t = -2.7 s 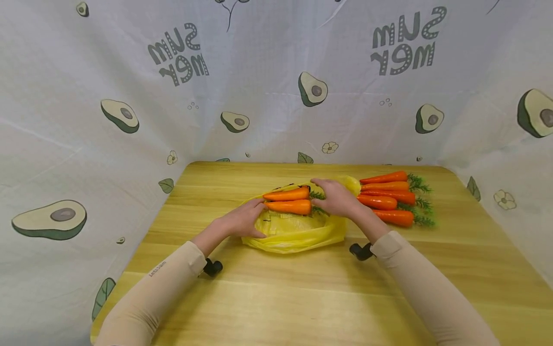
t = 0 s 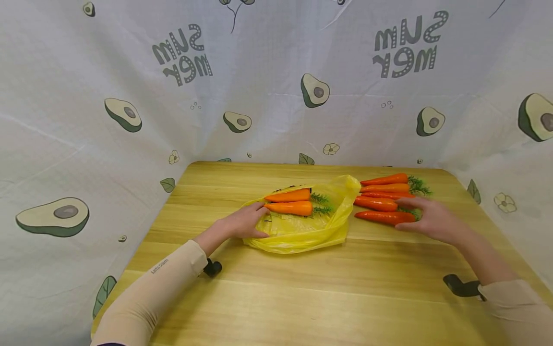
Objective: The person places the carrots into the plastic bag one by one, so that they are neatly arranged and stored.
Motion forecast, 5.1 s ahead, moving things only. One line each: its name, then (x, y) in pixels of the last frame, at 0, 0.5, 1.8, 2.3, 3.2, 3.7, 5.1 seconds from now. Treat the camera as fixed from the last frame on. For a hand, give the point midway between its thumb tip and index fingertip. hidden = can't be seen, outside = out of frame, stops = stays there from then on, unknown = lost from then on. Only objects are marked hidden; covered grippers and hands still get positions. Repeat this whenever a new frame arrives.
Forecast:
glossy orange carrot: (389, 218) (389, 218) (390, 218) (388, 213) (373, 211) (352, 207) (296, 206)
right hand: (406, 215) (410, 222) (416, 220) (414, 218) (400, 215) (377, 210) (318, 207)

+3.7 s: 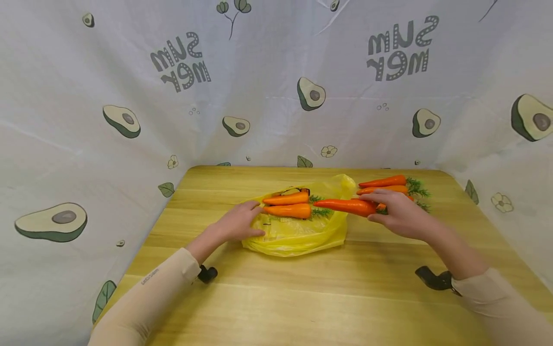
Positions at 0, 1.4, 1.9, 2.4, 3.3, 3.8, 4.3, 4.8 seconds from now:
glossy orange carrot: (349, 207) (294, 207) (276, 205) (278, 206) (293, 218) (292, 222) stops
right hand: (374, 210) (316, 208) (297, 208) (298, 207) (316, 218) (315, 222) (314, 219) (310, 222)

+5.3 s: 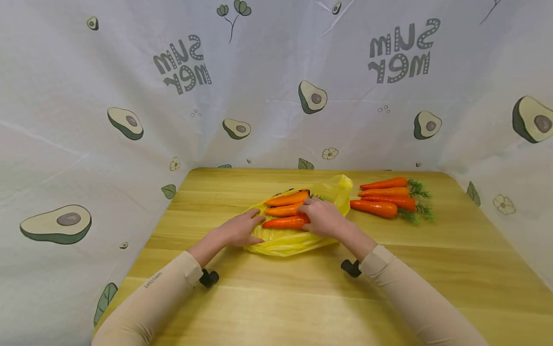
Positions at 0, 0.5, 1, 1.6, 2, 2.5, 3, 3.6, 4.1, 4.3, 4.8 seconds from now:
right hand: (310, 223) (310, 222) (320, 211) (353, 194) (371, 187) (385, 188) (388, 196) (388, 205) (390, 210) stops

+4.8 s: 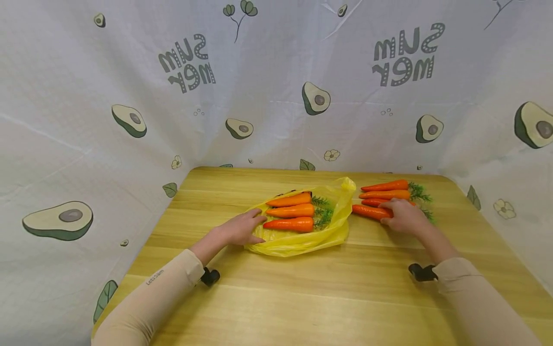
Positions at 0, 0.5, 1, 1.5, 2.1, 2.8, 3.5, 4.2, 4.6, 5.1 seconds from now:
glossy orange carrot: (375, 212) (377, 207) (381, 197) (380, 189) (363, 189) (335, 195) (309, 204) (289, 223) (287, 227) (287, 234)
right hand: (392, 214) (394, 212) (404, 202) (404, 194) (384, 194) (357, 198) (330, 207) (309, 219) (308, 231) (309, 236)

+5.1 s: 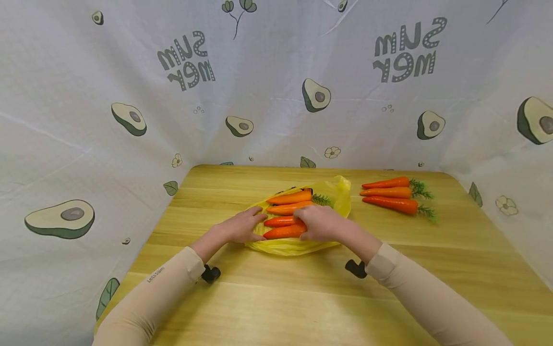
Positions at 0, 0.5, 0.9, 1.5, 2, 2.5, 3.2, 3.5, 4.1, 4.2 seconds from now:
right hand: (309, 234) (315, 234) (316, 232) (319, 233) (329, 216) (358, 193) (385, 185) (394, 184) (402, 187) (401, 189)

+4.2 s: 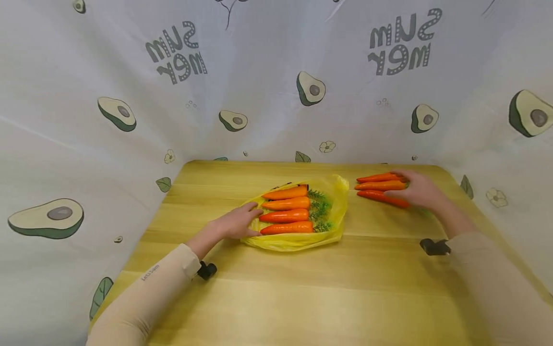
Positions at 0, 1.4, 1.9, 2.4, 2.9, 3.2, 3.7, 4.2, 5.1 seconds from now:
red-orange carrot: (385, 197) (388, 199) (389, 201) (391, 203) (390, 201) (389, 196) (385, 188) (381, 182) (334, 190)
right hand: (396, 183) (406, 201) (408, 201) (409, 204) (407, 201) (406, 198) (400, 188) (392, 177) (340, 183)

